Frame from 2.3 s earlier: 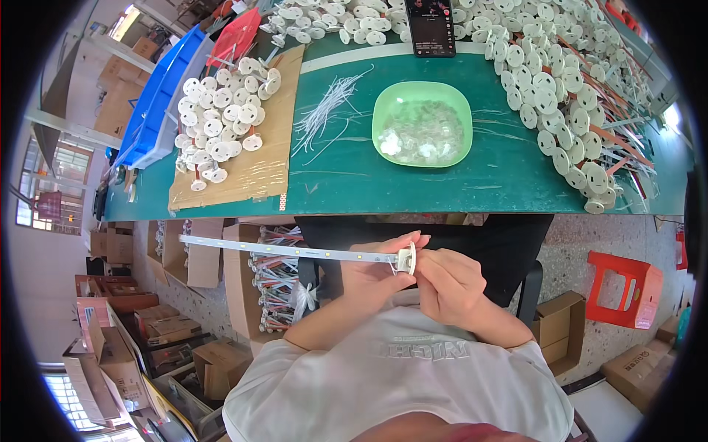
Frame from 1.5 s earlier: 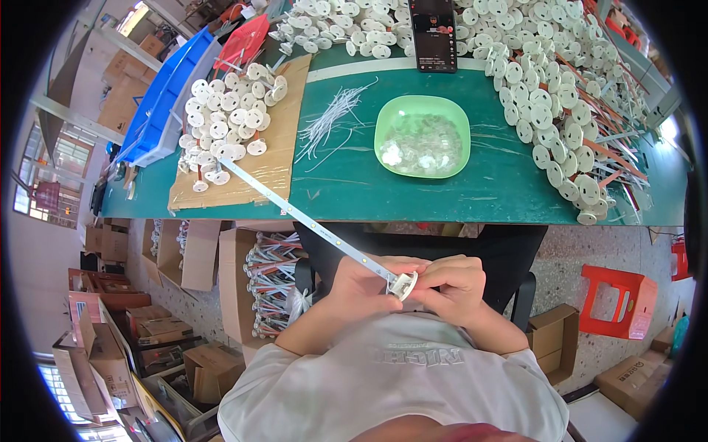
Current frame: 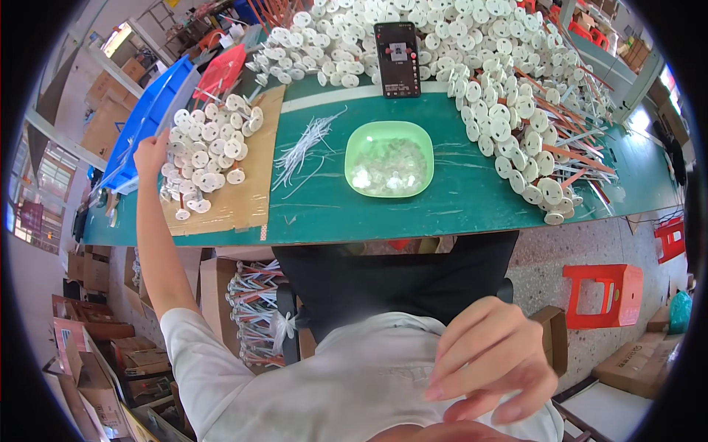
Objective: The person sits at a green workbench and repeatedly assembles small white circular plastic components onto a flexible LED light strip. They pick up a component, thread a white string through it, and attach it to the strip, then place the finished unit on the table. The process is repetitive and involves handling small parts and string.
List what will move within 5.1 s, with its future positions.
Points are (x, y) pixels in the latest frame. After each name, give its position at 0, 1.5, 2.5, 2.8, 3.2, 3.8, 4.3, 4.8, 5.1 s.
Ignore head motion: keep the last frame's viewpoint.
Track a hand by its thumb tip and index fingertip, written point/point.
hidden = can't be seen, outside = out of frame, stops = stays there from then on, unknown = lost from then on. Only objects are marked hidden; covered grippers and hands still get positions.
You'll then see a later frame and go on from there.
LED strip with round white base: hidden (520, 106) (334, 157) (304, 151) (299, 151) (301, 145) (299, 235) (302, 242) (296, 237)
left hand: (166, 128)/(161, 147) (311, 209)/(308, 194) (347, 239)/(371, 213) (331, 217)/(349, 188) (345, 215)/(358, 188) (354, 214)/(363, 186) (362, 258)/(363, 221) (381, 285)/(383, 247) (368, 280)/(370, 247)
right hand: (452, 407)/(471, 409) (477, 107)/(488, 108) (382, 237)/(368, 223) (384, 194)/(383, 186) (379, 140)/(379, 131) (388, 137)/(387, 135) (384, 263)/(384, 252) (393, 282)/(396, 273) (389, 288)/(383, 277)

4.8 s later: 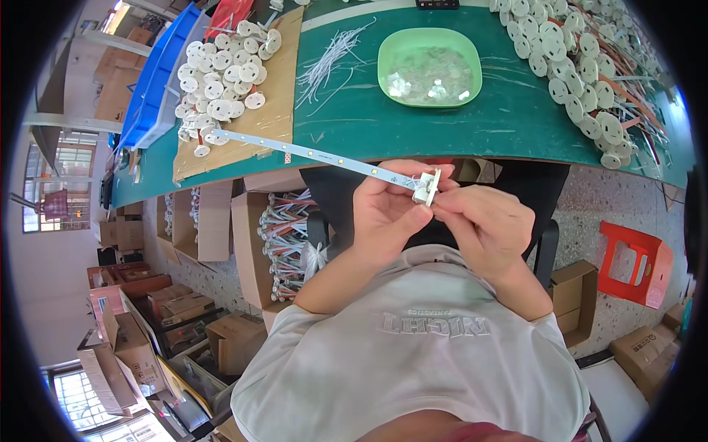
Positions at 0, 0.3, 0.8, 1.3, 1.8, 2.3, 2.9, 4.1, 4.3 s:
LED strip with round white base: (327, 158) (321, 153) (314, 183) (337, 196) (334, 201) (174, 84) (162, 73) hidden hidden
LED strip with round white base: hidden hidden hidden hidden hidden hidden hidden (593, 27) (560, 73)
left hand: (423, 209)/(425, 165) (408, 204)/(410, 165) (418, 227)/(411, 178) (424, 219)/(408, 169) (428, 219)/(406, 180) (233, 88)/(228, 73) (164, 62)/(154, 72) (425, 217)/(431, 215) (427, 214)/(442, 185)
right hand: (437, 207)/(442, 196) (431, 215)/(425, 200) (433, 211)/(436, 202) (438, 201)/(441, 196) (439, 202)/(440, 197) (569, 150)/(575, 141) (612, 40)/(606, 28) (604, 35)/(601, 26) (587, 47)/(576, 29)

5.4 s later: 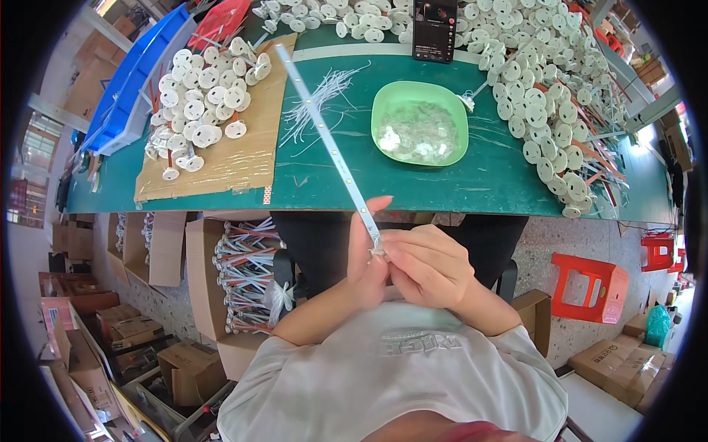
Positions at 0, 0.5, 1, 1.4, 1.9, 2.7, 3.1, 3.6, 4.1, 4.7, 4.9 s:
LED strip with round white base: (332, 149) (318, 142) (278, 163) (264, 164) (265, 157) (263, 157) (263, 157) (315, 211) (324, 252) (309, 242) (308, 243)
left hand: (378, 259)/(377, 196) (377, 254)/(370, 193) (379, 233)/(352, 166) (368, 174)/(346, 132) (373, 176)/(349, 130) (374, 173)/(348, 130) (376, 173)/(349, 130) (403, 243)/(367, 158) (406, 292)/(381, 195) (400, 285)/(381, 203) (400, 303)/(389, 223)
right hand: (391, 256)/(391, 249) (403, 258)/(391, 252) (412, 201)/(407, 187) (419, 148)/(413, 140) (419, 126)/(411, 118) (415, 112)/(410, 105) (424, 116)/(420, 102) (437, 245)/(439, 235) (411, 280)/(416, 271) (406, 275)/(409, 270) (410, 289)/(413, 284)

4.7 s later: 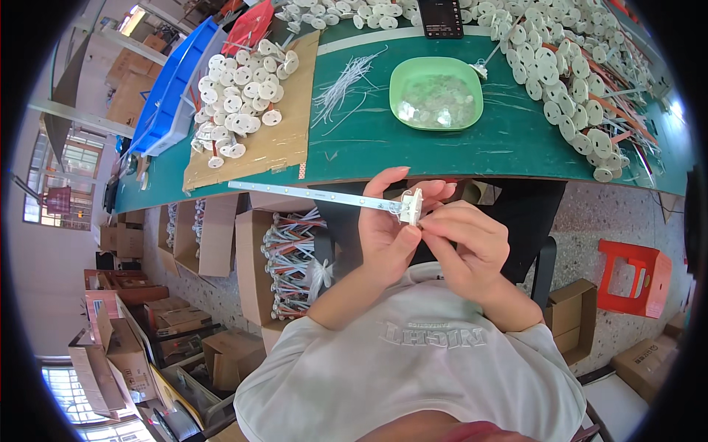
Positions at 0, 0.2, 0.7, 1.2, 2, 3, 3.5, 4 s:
LED strip with round white base: (330, 197) (328, 197) (326, 221) (325, 224) (159, 153) hidden hidden hidden
LED strip with round white base: (492, 54) (492, 54) (492, 54) (492, 54) (492, 54) (538, 45) (375, 105) (287, 21)
left hand: (413, 233)/(397, 162) (414, 253)/(406, 179) (420, 256)/(410, 186) (421, 258)/(425, 197) (222, 142)/(217, 130) (322, 155)/(323, 148) (370, 96)/(374, 83) (304, 38)/(290, 35)
right hand: (426, 232)/(426, 224) (429, 244)/(429, 236) (432, 234)/(434, 230) (427, 241)/(430, 233) (508, 81)/(499, 58) (514, 111)/(524, 95) (404, 167)/(421, 136) (351, 276)/(353, 233)

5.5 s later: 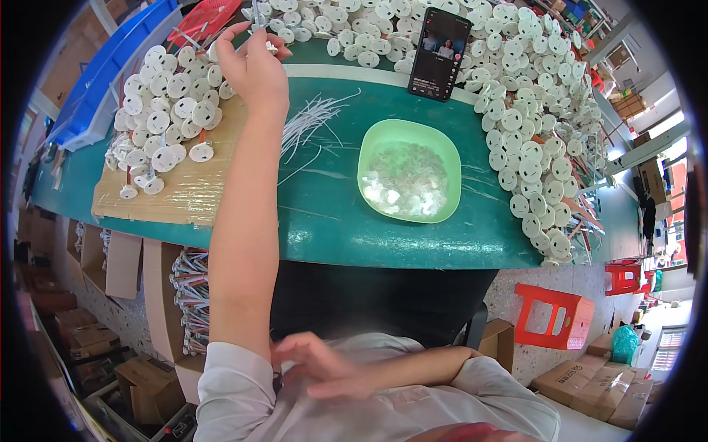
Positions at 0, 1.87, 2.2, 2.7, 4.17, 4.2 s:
LED strip with round white base: (258, 20) (358, 31) (376, 45) (345, 80) (288, 95) (288, 94)
left hand: (262, 30)/(249, 25) (374, 49)/(380, 32) (420, 113)/(427, 94) (388, 146)/(402, 120) (390, 145)/(398, 114) (390, 145)/(398, 114)
right hand: (308, 393)/(277, 349) (442, 97)/(451, 75) (451, 112)/(454, 90) (425, 137)/(419, 120) (396, 201)/(388, 189) (397, 201)/(388, 190)

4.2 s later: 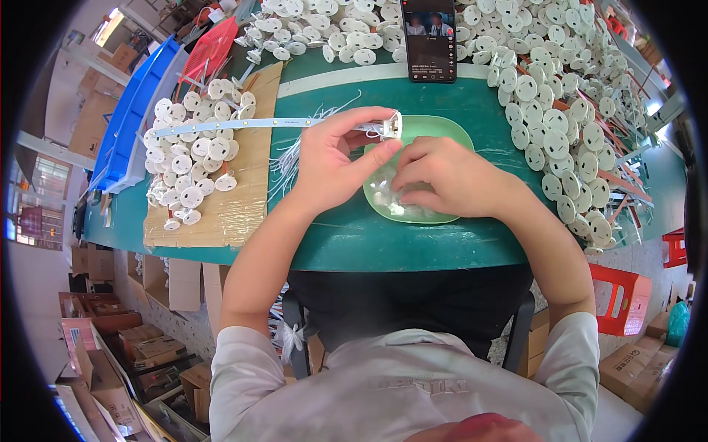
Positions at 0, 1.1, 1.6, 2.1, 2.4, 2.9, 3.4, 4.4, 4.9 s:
LED strip with round white base: (277, 123) (276, 122) (277, 121) (283, 120) (290, 120) (297, 123) (291, 116) (289, 138) (295, 133)
left hand: (391, 146)/(392, 113) (373, 123)/(370, 94) (371, 122)/(371, 96) (376, 126)/(378, 102) (384, 139)/(387, 109) (387, 155)/(390, 117) (376, 140)/(381, 106) (388, 146)/(380, 108) (386, 139)/(380, 104)
right hand: (411, 202)/(403, 191) (415, 121)/(416, 119) (409, 130)/(407, 121) (405, 134)/(400, 131) (413, 138)/(408, 135) (403, 155)/(404, 144) (401, 153)/(392, 141) (407, 131)/(402, 128) (403, 135)/(398, 125)

